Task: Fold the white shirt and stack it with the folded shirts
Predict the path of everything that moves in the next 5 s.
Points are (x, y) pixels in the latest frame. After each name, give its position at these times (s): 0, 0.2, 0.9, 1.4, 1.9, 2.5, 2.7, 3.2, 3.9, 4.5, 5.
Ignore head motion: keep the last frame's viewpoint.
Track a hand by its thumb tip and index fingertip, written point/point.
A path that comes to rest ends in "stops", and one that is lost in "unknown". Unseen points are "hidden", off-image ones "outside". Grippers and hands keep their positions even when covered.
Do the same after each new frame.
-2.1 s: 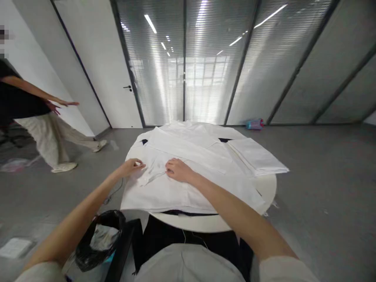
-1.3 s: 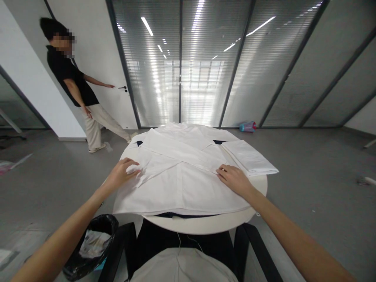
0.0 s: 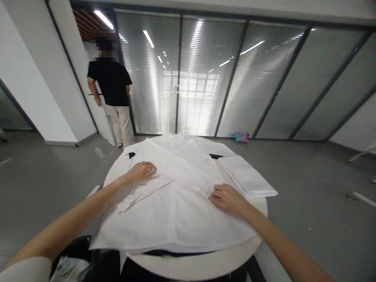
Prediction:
white shirt: (175, 185) (176, 179) (175, 178) (171, 179) (170, 180) (171, 181) (171, 181) (173, 183) (168, 183) (165, 182) (165, 182)
left hand: (156, 171)/(157, 168) (161, 142)/(158, 142) (167, 138)/(167, 137) (164, 141)/(167, 141) (167, 140)/(167, 141) (171, 145)/(168, 139) (171, 145)/(166, 139) (179, 158)/(181, 159) (247, 223)/(252, 225) (243, 220)/(247, 221) (245, 220)/(244, 217)
right hand: (210, 195)/(211, 199) (194, 174)/(195, 179) (184, 154)/(181, 153) (183, 140)/(181, 136) (178, 140)/(179, 141) (171, 143)/(179, 140) (172, 142)/(182, 140) (193, 144)/(193, 144) (216, 155)/(213, 156) unknown

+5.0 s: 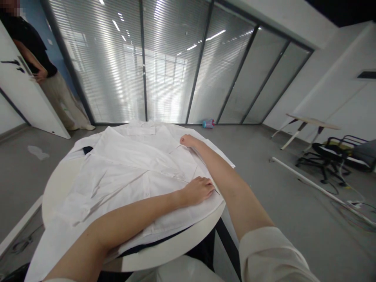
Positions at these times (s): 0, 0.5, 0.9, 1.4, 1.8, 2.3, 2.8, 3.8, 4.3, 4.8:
left hand: (213, 193)/(212, 190) (209, 191)/(209, 189) (180, 185)/(187, 187) (170, 195)/(178, 195) (177, 202)/(178, 201) (163, 204)/(165, 203) (149, 217)/(152, 219) unknown
right hand: (182, 143)/(181, 144) (181, 146)/(180, 145) (182, 139)/(181, 139) (181, 145)/(180, 147) (172, 134)/(175, 137) (166, 131)/(171, 130) (148, 129)/(148, 129) (141, 131)/(146, 127) stops

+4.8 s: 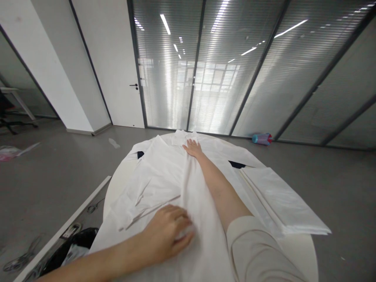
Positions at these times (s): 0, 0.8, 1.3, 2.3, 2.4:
white shirt: (174, 192) (173, 191) (178, 193) (175, 203) (174, 205)
left hand: (193, 231)/(191, 229) (193, 193)/(197, 179) (222, 212)/(224, 200) (112, 224)/(109, 208) (106, 237)/(105, 215)
right hand: (183, 146)/(187, 141) (183, 143)/(188, 139) (188, 145)/(194, 142) (171, 183)/(171, 182) (162, 198)/(163, 196)

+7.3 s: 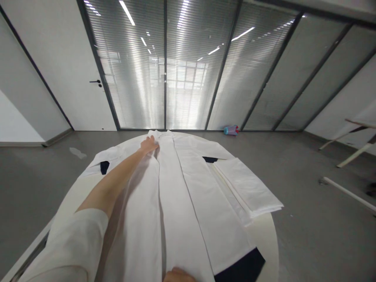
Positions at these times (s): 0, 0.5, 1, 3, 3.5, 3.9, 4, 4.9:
white shirt: (160, 196) (160, 195) (158, 198) (161, 199) (162, 201) (161, 201) (160, 201) (158, 213)
left hand: (158, 145)/(154, 140) (155, 143)/(153, 141) (162, 165)/(163, 163) (156, 147)/(155, 148) (163, 147)/(159, 143) (161, 152)/(162, 151) (164, 166)/(166, 162) (139, 258)/(148, 218)

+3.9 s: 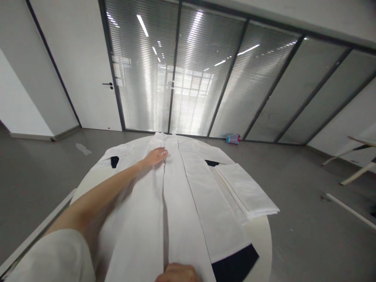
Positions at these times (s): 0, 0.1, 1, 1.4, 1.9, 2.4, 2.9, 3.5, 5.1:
white shirt: (164, 197) (163, 196) (164, 203) (162, 206) (163, 205) (163, 210) (161, 215) (164, 206) (164, 205)
left hand: (167, 152)/(168, 151) (169, 164)/(171, 161) (145, 241)/(154, 207) (140, 259)/(154, 224) outside/(153, 263) outside outside (122, 240)/(125, 250) (178, 219)/(191, 204)

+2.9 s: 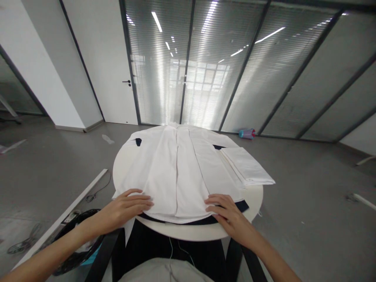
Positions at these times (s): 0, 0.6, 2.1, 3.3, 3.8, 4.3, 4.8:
white shirt: (177, 167) (178, 161) (178, 169) (177, 160) (177, 153) stops
left hand: (139, 211)/(152, 210) (154, 174)/(155, 183) (188, 178)/(198, 169) (157, 174)/(165, 173) (158, 155)/(157, 163) (158, 162)/(152, 168) (155, 165)/(157, 165)
right hand: (214, 212)/(206, 211) (205, 180)/(203, 184) (205, 188)/(195, 180) (198, 177)/(193, 179) (197, 158)/(201, 168) (200, 167)/(200, 162) (201, 170)/(199, 163)

